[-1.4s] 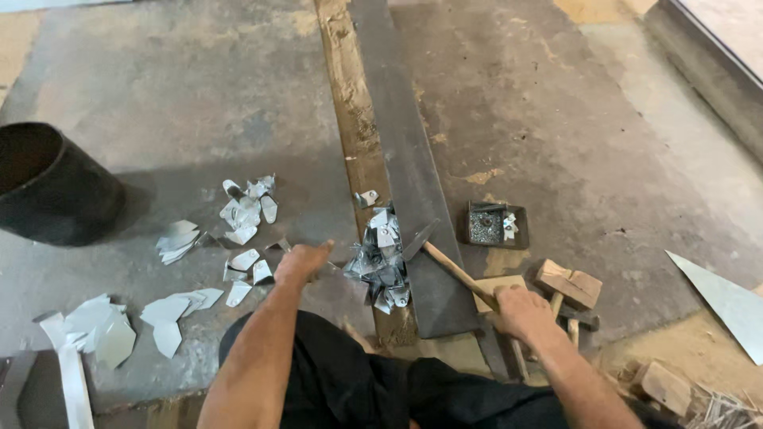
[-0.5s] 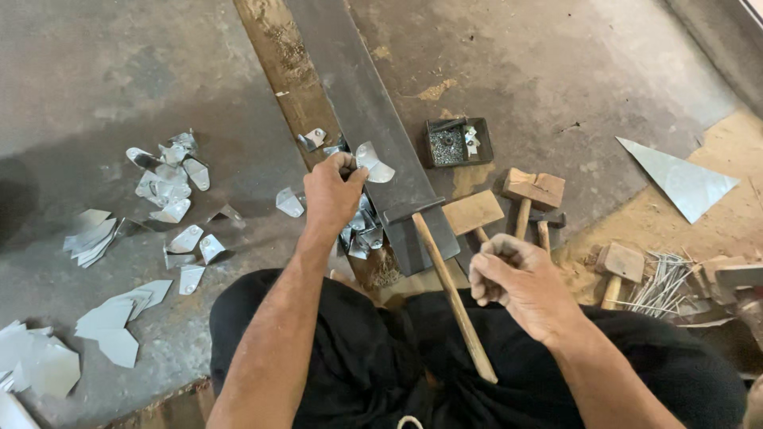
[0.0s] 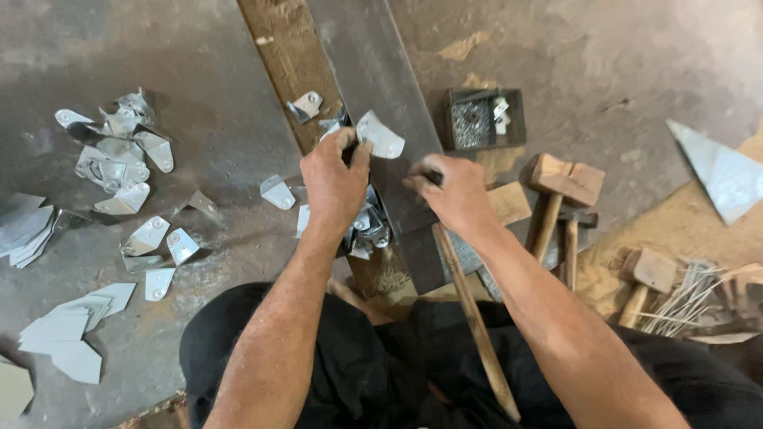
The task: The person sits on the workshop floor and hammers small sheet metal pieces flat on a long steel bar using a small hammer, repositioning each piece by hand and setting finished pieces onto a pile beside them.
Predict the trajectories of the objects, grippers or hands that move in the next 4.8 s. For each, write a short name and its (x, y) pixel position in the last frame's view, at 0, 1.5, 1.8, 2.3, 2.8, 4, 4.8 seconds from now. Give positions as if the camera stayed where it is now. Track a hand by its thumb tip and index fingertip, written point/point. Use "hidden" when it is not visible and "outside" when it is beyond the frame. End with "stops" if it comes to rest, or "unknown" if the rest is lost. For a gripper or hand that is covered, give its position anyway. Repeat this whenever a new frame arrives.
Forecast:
small steel hammer with wooden handle: (465, 296) (465, 218) (454, 225) (452, 229) (480, 303) stops
bent sheet metal bracket: (378, 135) (394, 172) (393, 171) (392, 171) (409, 200) (383, 153) (394, 173)
left hand: (370, 137)/(360, 131) (379, 170)/(374, 167) (378, 169)/(375, 166) (374, 168)/(371, 160) (398, 183)/(409, 143) (373, 152)/(364, 143) (387, 166)/(380, 161)
right hand: (412, 181)/(414, 174) (485, 271)/(491, 253) (477, 274)/(473, 276) (467, 273)/(481, 275) (503, 173)/(507, 166) (460, 155)/(465, 154) (486, 215)/(481, 224)

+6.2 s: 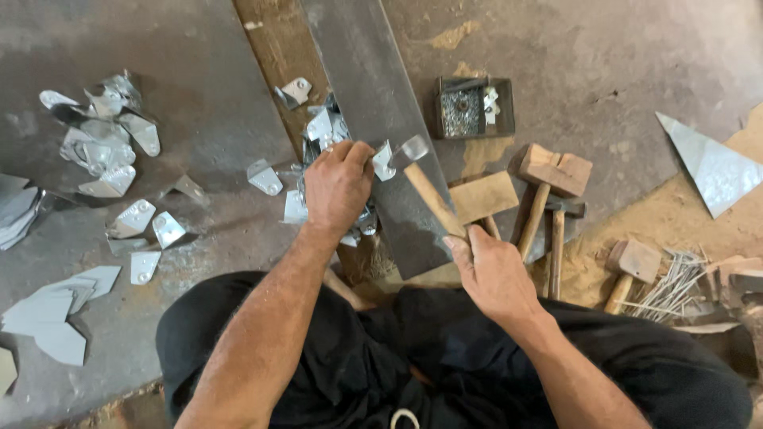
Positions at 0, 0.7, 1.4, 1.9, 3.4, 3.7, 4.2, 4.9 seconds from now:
small steel hammer with wooden handle: (441, 212) (442, 210) (469, 277) (469, 277) (453, 213) (447, 212) (457, 219) (472, 275)
bent sheet metal bracket: (383, 161) (356, 149) hidden hidden hidden hidden hidden hidden
bent sheet metal bracket: (265, 178) (265, 178) (261, 176) (337, 125) (384, 167) (383, 165) (380, 161) (385, 172)
left hand: (369, 162)/(367, 156) (340, 150)/(338, 123) (252, 160)/(242, 144) (338, 132)/(335, 132) (371, 165)/(364, 163) (368, 164)/(361, 162) (363, 164)/(358, 159) (375, 157)/(391, 141)
right hand: (449, 244)/(467, 249) (456, 244)/(466, 256) (493, 247)/(483, 242) (406, 182)/(408, 175) (462, 247)/(469, 235) (462, 245)/(469, 233) (465, 249)/(462, 247) (489, 277)/(490, 281)

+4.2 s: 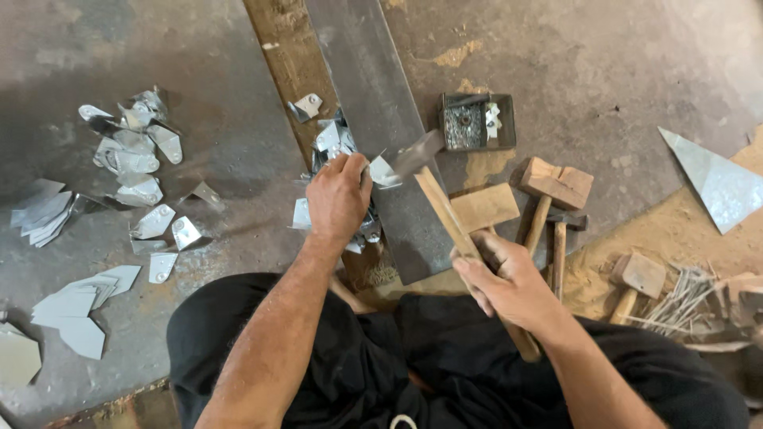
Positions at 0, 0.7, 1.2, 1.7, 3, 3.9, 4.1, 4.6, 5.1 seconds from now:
small steel hammer with wooden handle: (453, 226) (469, 282) (489, 299) (489, 299) (452, 211) (449, 205) (467, 260) (473, 293) (473, 293)
bent sheet metal bracket: (383, 172) (388, 181) (367, 149) (367, 143) (385, 173) (366, 162) (252, 172) (210, 178) (210, 178)
bent sheet metal bracket: (302, 214) (302, 214) (302, 214) (302, 214) (302, 214) (302, 214) (302, 214) (315, 243) (331, 151)
left hand: (367, 174)/(362, 169) (378, 168)/(394, 153) (364, 148)/(356, 137) (361, 144)/(354, 139) (375, 173)/(371, 167) (337, 153)/(333, 159) (255, 176)/(243, 155) (290, 216)/(288, 213) (343, 159)/(345, 155)
right hand: (462, 256)/(460, 254) (488, 286)/(489, 290) (456, 200)/(454, 203) (390, 178)/(401, 177) (458, 237)/(479, 238) (452, 226)/(471, 235) (469, 266)/(480, 288) (487, 237)/(478, 233) (417, 200)/(426, 199)

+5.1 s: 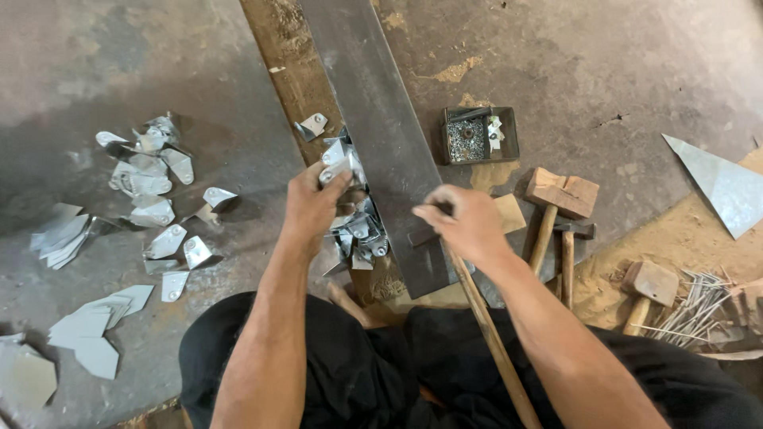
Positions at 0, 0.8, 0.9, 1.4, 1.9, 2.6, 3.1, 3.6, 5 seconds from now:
small steel hammer with wooden handle: (479, 310) (479, 310) (479, 310) (479, 310) (474, 301) (520, 225) (483, 236) (461, 234) (482, 211)
bent sheet metal bracket: (335, 170) (410, 205) (412, 206) (375, 181) (414, 145) (370, 178) (391, 187) (395, 191) (389, 184)
left hand: (347, 177)/(349, 173) (399, 223)/(403, 196) (401, 228)/(405, 197) (364, 173)/(365, 164) (376, 164)/(362, 134) (359, 177)/(349, 174) (380, 185)/(371, 182) (382, 188)/(374, 190) (376, 184)/(368, 184)
right hand: (420, 214)/(429, 213) (430, 205)/(428, 195) (432, 210)/(431, 201) (430, 206)/(433, 218) (470, 327)/(495, 314) (529, 257)/(532, 263) (491, 259)/(517, 269) (473, 261)/(498, 263) (496, 239)/(505, 242)

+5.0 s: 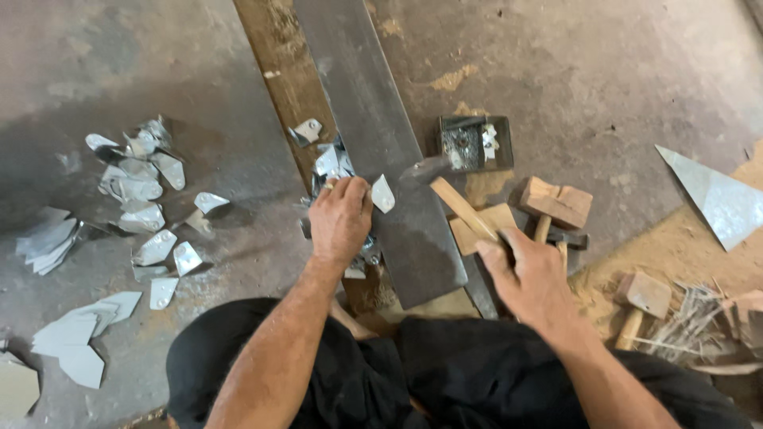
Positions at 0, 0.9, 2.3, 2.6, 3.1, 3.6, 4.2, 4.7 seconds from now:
small steel hammer with wooden handle: (475, 223) (480, 322) (480, 322) (479, 292) (439, 228) (437, 225) (452, 246) (463, 315)
bent sheet metal bracket: (383, 193) (400, 204) (380, 176) (381, 181) (381, 186) (380, 185) (330, 182) (229, 220)
left hand: (369, 192)/(362, 193) (390, 196)/(391, 171) (372, 179)/(366, 171) (372, 182)/(365, 176) (369, 184)/(364, 180) (369, 185)/(365, 181) (299, 185)/(301, 180) (319, 212)/(311, 193)
right hand: (488, 251)/(497, 253) (508, 253)/(499, 242) (468, 241)/(471, 232) (484, 315)/(501, 308) (453, 250)/(464, 245) (452, 250)/(455, 252) (451, 264)/(456, 277) (485, 261)/(473, 250)

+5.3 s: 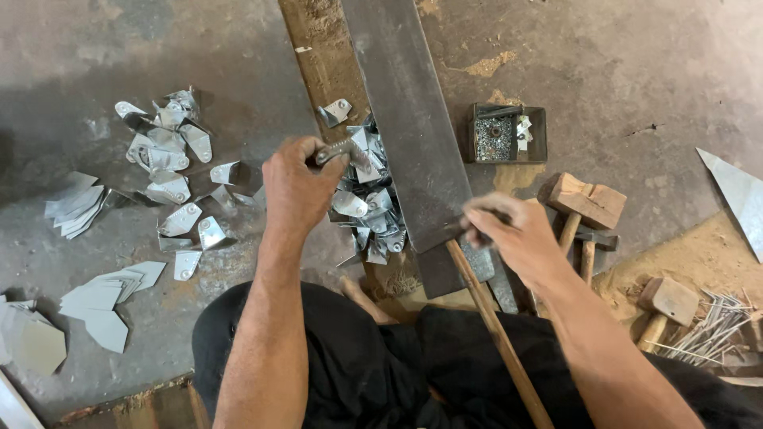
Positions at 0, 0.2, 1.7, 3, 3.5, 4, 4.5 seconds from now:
small steel hammer with wooden handle: (486, 310) (486, 310) (486, 310) (468, 224) (484, 218) (488, 218) (490, 269)
bent sheet metal bracket: (337, 150) (348, 150) (444, 175) (410, 173) (411, 175) (410, 175) (401, 175)
left hand: (340, 160)/(329, 161) (330, 146)/(321, 140) (422, 198)/(424, 162) (399, 170)/(392, 171) (399, 170)/(392, 170) (398, 171)/(391, 172) (399, 169)/(405, 159)
right hand: (473, 218)/(465, 213) (428, 184)/(425, 179) (451, 179)/(439, 192) (481, 255)/(495, 248) (488, 249)/(499, 244) (495, 260)/(506, 264) (500, 289)/(501, 303)

